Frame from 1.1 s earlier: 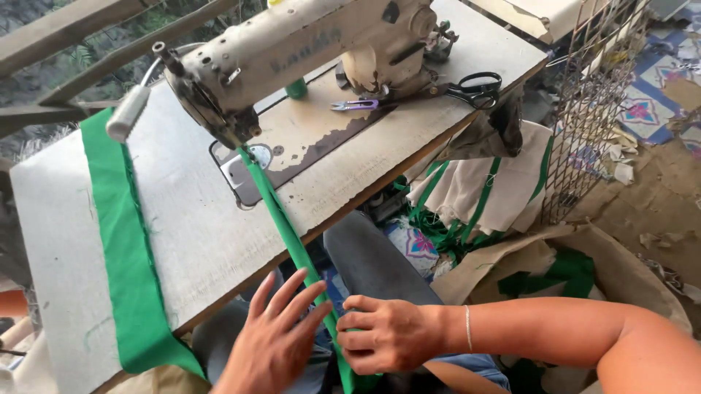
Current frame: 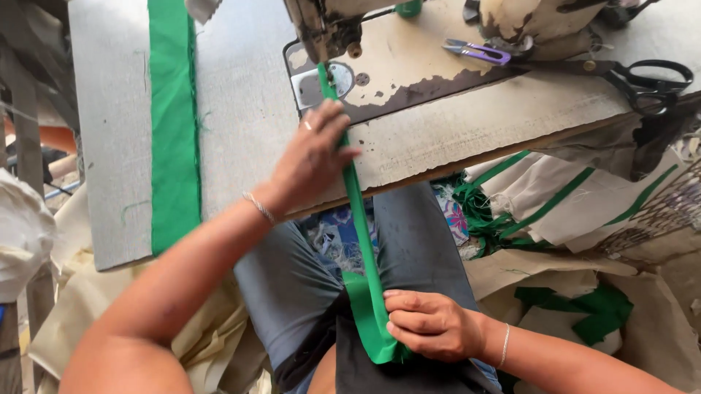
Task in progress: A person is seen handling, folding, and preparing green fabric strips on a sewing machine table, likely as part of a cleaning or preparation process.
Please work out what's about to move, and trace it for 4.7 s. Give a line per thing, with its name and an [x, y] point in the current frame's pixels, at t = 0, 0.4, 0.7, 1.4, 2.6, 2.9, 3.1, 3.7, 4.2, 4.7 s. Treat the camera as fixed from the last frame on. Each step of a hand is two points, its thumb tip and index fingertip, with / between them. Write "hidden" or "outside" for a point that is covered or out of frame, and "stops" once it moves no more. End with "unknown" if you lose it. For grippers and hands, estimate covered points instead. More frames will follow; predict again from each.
folded green fabric strip: [359, 213] [356, 207] [355, 212] [363, 211] [357, 203] [361, 200] [364, 205] [358, 184] [356, 204] [360, 202]
left hand: [361, 156]/[349, 125] [361, 268]/[362, 253] [367, 224]/[367, 232] [350, 110]/[347, 103] [379, 264]/[381, 269] [350, 193]/[342, 173] [357, 159]/[345, 115] [372, 247]/[370, 212] [347, 270]/[358, 261] [302, 59]/[297, 64]
right hand: [406, 342]/[390, 333] [412, 335]/[392, 324] [408, 343]/[390, 336] [406, 345]/[394, 337] [395, 333]/[391, 332] [399, 333]/[394, 328] [401, 337]/[396, 333] [397, 315]/[387, 309] [387, 320]/[384, 319] [389, 315]/[391, 316]

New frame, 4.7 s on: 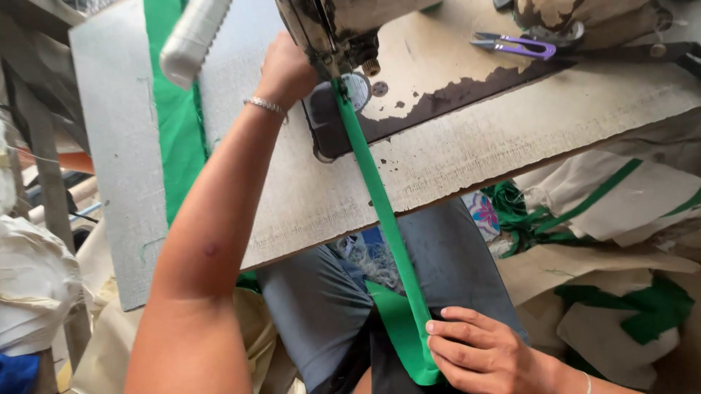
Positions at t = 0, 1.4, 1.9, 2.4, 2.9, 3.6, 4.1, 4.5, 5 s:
folded green fabric strip: [390, 230] [317, 46] [338, 134] [347, 149] [369, 183] [385, 241] [403, 293] [403, 307] [399, 310]
right hand: [433, 363]/[434, 361] [361, 151]/[369, 157] [348, 134]/[345, 140] unknown

